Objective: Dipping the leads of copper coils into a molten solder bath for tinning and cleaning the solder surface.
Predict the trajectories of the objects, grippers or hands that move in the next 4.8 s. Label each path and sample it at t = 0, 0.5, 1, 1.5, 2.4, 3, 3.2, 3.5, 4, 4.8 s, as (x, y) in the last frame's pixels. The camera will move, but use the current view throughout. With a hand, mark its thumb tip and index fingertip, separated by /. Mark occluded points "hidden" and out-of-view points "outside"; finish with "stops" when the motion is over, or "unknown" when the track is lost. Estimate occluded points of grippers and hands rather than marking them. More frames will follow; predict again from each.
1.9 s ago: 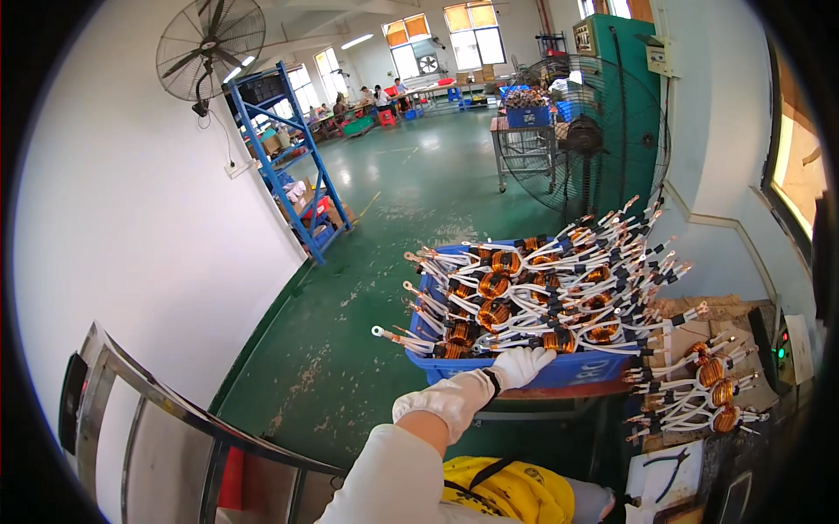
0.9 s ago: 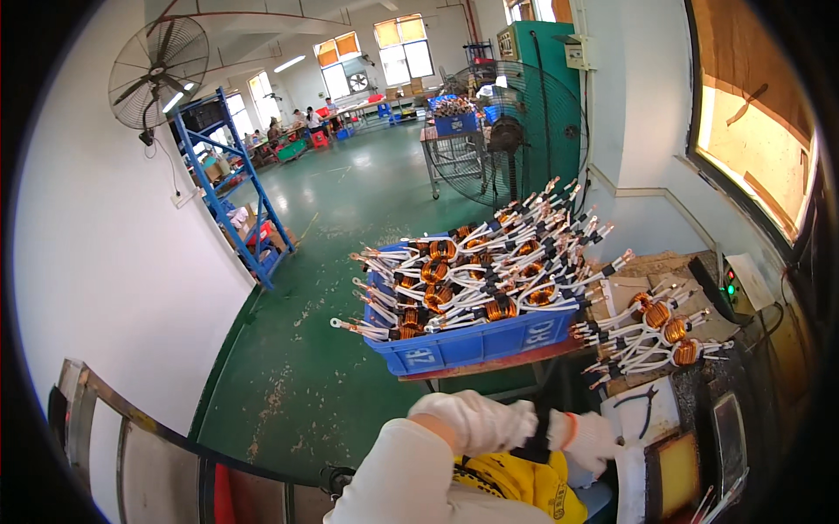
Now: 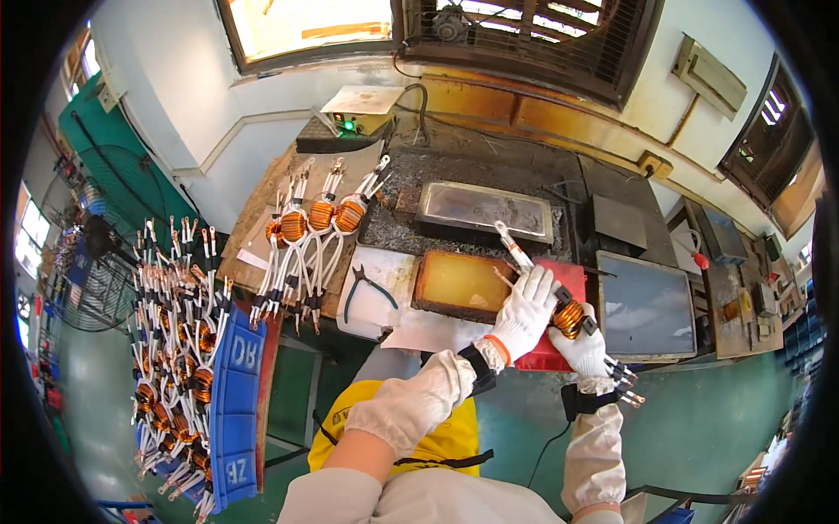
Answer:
copper coil with white leads: (568, 317) (564, 314) (563, 310) (564, 309) (565, 308) (562, 311) (561, 310) (564, 308) (563, 298) (564, 301)
left hand: (545, 307)/(551, 285) (539, 306)/(536, 287) (535, 304)/(531, 289) (535, 304)/(531, 289) (533, 305)/(533, 287) (527, 310)/(527, 288) (526, 308)/(526, 287) (533, 307)/(531, 286) (533, 297)/(529, 284) (533, 298)/(528, 285)
right hand: (552, 329)/(572, 309) (551, 328)/(567, 306) (552, 324)/(565, 300) (553, 325)/(565, 299) (555, 324)/(567, 299) (551, 323)/(564, 300) (552, 324)/(564, 298) stops

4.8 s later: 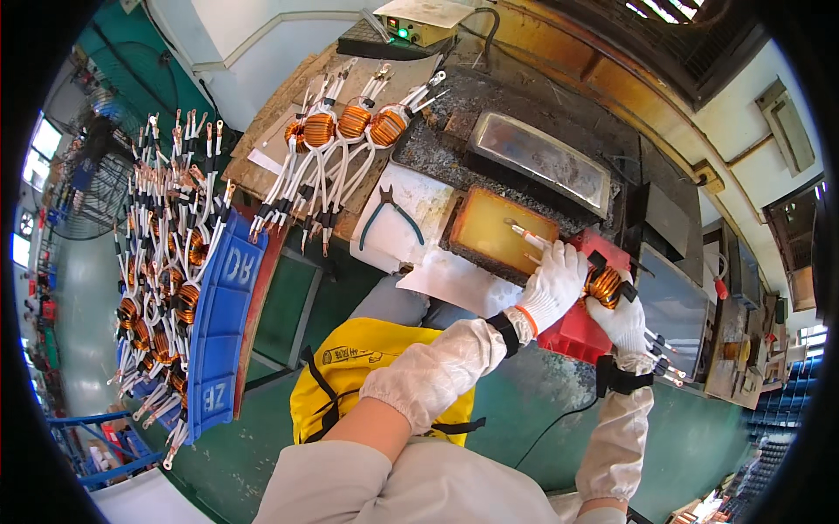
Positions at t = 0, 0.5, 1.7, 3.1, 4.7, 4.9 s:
copper coil with white leads: (604, 286) (604, 291) (600, 232) (608, 227) stops
left hand: (573, 271)/(571, 256) (573, 281)/(585, 253) (262, 228)/(251, 201) (230, 192)/(213, 170) stops
right hand: (592, 298)/(608, 278) (587, 303)/(608, 285) (587, 243)/(602, 235) (594, 233)/(598, 227) (591, 230)/(601, 231) (590, 229)/(602, 232)

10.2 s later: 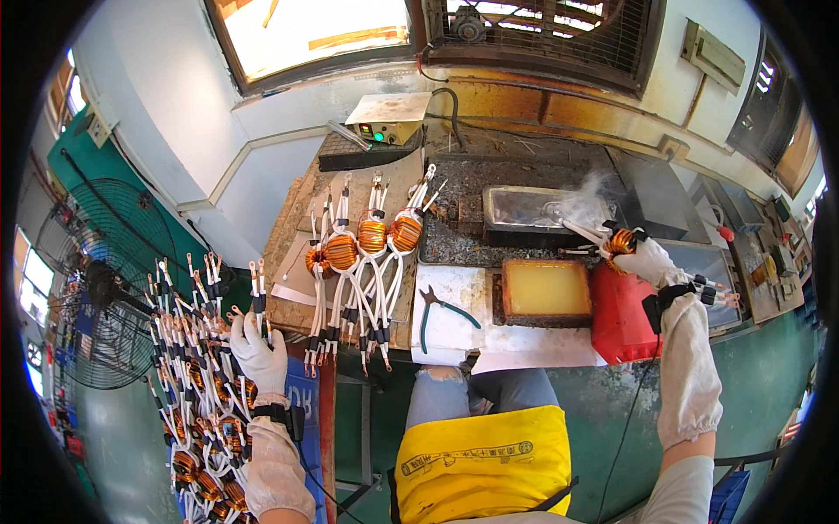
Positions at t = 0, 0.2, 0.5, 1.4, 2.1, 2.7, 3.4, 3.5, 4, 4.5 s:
right hand: (610, 252)/(620, 246) (612, 255)/(624, 246) (612, 259)/(628, 248) (623, 269)/(631, 248) (620, 252)/(627, 246) (617, 249)/(625, 247) stops

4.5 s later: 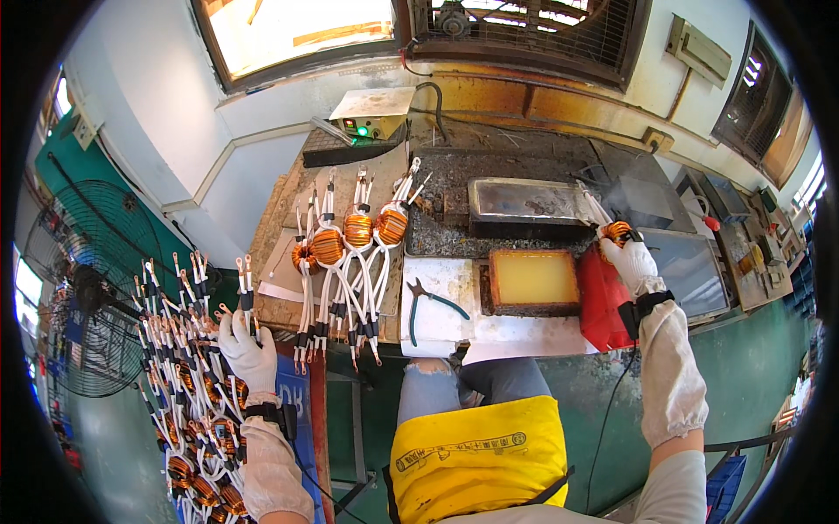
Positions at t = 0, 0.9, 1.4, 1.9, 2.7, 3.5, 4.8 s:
copper coil with white leads: (617, 233) (618, 235) (619, 236) (620, 239) (623, 244) (617, 246) (642, 228)
right hand: (605, 234)/(614, 237) (606, 236)/(615, 239) (605, 242)/(623, 241) (602, 250)/(624, 244) (606, 249)/(625, 243) (602, 251)/(627, 244) (666, 223)/(637, 225)

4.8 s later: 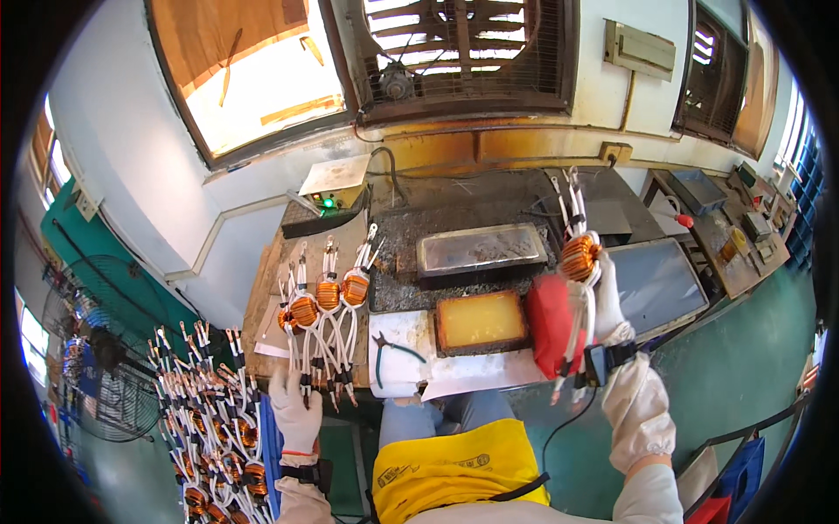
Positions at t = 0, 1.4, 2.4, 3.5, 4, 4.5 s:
copper coil with white leads: (581, 257) (556, 273) (384, 320) (394, 323) (387, 326) (395, 325)
left hand: (310, 397)/(294, 373) (576, 286)/(545, 279) (402, 329)/(373, 323) (410, 331)/(380, 324) (402, 333)/(370, 325) (412, 333)/(379, 325)
right hand: (606, 246)/(575, 256) (575, 278)/(547, 274) (566, 274)/(537, 279) (574, 278)/(547, 283) (620, 251)/(621, 249) (613, 256)/(616, 263)

